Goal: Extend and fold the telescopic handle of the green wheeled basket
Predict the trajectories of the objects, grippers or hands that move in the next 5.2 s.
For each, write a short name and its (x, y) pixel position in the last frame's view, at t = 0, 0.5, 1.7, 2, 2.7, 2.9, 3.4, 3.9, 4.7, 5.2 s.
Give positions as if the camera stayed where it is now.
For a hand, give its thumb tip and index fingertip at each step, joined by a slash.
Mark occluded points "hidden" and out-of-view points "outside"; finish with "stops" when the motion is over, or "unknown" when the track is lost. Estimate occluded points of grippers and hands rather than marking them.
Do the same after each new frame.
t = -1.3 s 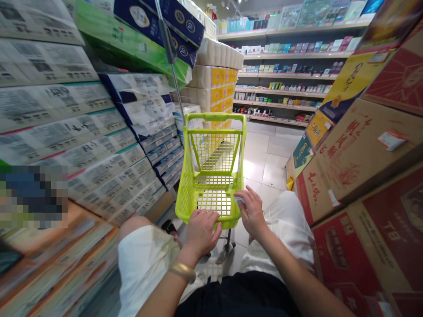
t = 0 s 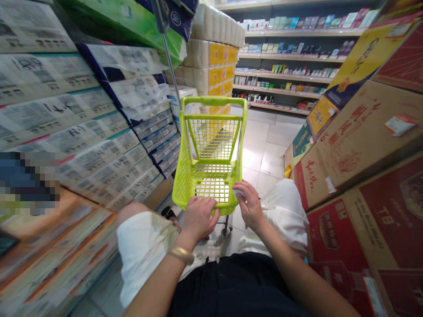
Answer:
green wheeled shopping basket: (211, 158) (211, 157) (217, 158) (220, 158) stops
small white wipe: (239, 193) (239, 181) (230, 187) (233, 178) (225, 184) (233, 175) (230, 178) (232, 176) (221, 187) (220, 185)
left hand: (217, 209)/(216, 208) (217, 208)/(216, 209) (210, 200)/(204, 209) (216, 200)/(216, 194) (224, 201)/(219, 202) (220, 200)/(215, 203) stops
right hand: (238, 194)/(232, 190) (240, 181)/(234, 179) (231, 187)/(224, 186) (233, 179)/(227, 177) (225, 185)/(219, 183) (233, 175)/(228, 173) (228, 179)/(223, 176) (231, 176)/(225, 175) (221, 186)/(216, 187) (221, 184)/(216, 185)

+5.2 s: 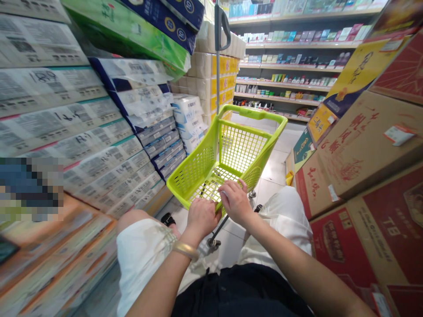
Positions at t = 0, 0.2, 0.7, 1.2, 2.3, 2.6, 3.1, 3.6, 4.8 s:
small white wipe: (222, 192) (226, 186) (228, 186) (228, 185) (234, 177) (222, 192) (224, 190) (219, 196) (230, 183)
right hand: (223, 191)/(218, 192) (226, 186)/(222, 188) (227, 186)/(224, 187) (227, 185)/(224, 186) (233, 178)/(229, 179) (222, 193)/(217, 194) (225, 189)/(221, 190) (219, 196)/(215, 197) (229, 183)/(226, 184)

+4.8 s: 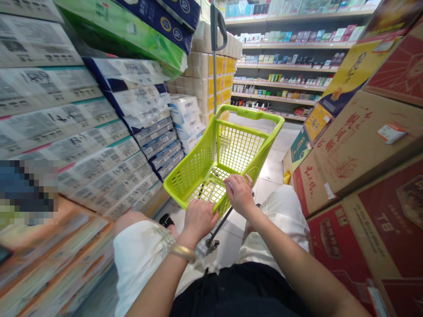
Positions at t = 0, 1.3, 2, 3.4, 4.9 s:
small white wipe: (228, 183) (219, 190) (219, 189) (228, 171) (224, 170)
left hand: (216, 210)/(213, 212) (216, 207)/(209, 209) (214, 208)/(209, 210) (213, 189)/(211, 189) (202, 194)/(200, 193)
right hand: (227, 183)/(224, 184) (218, 188)/(215, 188) (219, 188)/(216, 190) (227, 170)/(224, 171) (223, 170)/(221, 172)

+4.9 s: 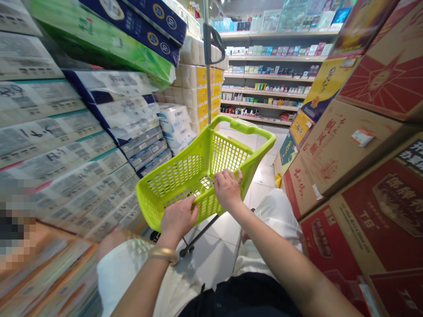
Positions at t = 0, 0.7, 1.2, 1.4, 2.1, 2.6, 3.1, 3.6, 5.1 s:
small white wipe: (217, 179) (205, 189) (210, 185) (202, 194) (215, 183) (209, 188) (207, 189) (206, 190) (210, 191)
left hand: (195, 205)/(193, 204) (199, 208)/(197, 206) (199, 208)/(198, 207) (199, 209)/(198, 208) (200, 208)/(200, 206) (199, 209)/(199, 207) (199, 209)/(199, 207) (199, 210)/(199, 209) (205, 211)/(204, 209)
right hand: (216, 179)/(213, 181) (205, 191)/(202, 191) (210, 187)/(207, 188) (202, 194)/(201, 197) (215, 184)/(212, 186) (211, 189)/(207, 190) (209, 190)/(205, 192) (208, 192)/(204, 193) (212, 193)/(208, 194)

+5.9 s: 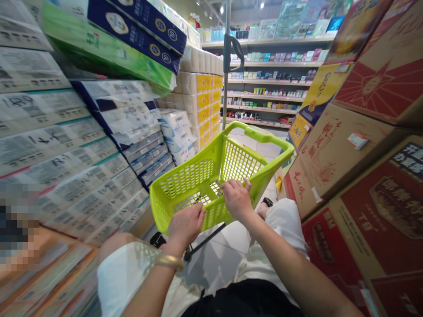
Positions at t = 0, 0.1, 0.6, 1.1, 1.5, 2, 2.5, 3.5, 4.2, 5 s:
small white wipe: (223, 187) (233, 181) (226, 187) (225, 188) (239, 181) (243, 180) (223, 193) (241, 187) (239, 188) (225, 200)
left hand: (204, 209)/(202, 212) (204, 210)/(201, 213) (202, 209)/(199, 212) (202, 210)/(200, 212) (202, 210)/(199, 213) (200, 211)/(198, 212) (219, 211)/(222, 203) (217, 216)/(220, 205) (216, 218)/(219, 206) (215, 220)/(218, 207)
right hand: (226, 188)/(221, 190) (236, 182)/(230, 183) (228, 189)/(223, 190) (229, 189)/(223, 189) (241, 182)/(235, 182) (245, 181)/(240, 181) (223, 193)/(220, 195) (241, 188)/(237, 188) (239, 191)/(235, 185) (226, 203)/(220, 198)

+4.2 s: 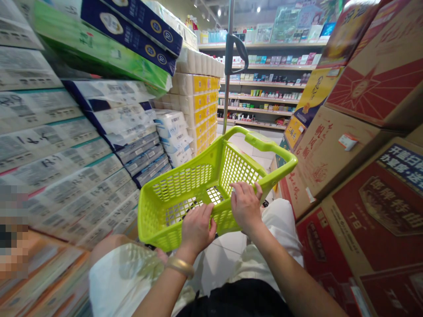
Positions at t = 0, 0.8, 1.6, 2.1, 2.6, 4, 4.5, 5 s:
small white wipe: (233, 189) (219, 201) (241, 191) (235, 192) (224, 200) (240, 190) (243, 188) (236, 191)
right hand: (234, 192)/(229, 186) (220, 204)/(215, 199) (242, 193)/(236, 188) (237, 194)/(231, 190) (226, 200)/(220, 196) (242, 193)/(236, 187) (245, 191)/(238, 185) (239, 192)/(232, 188)

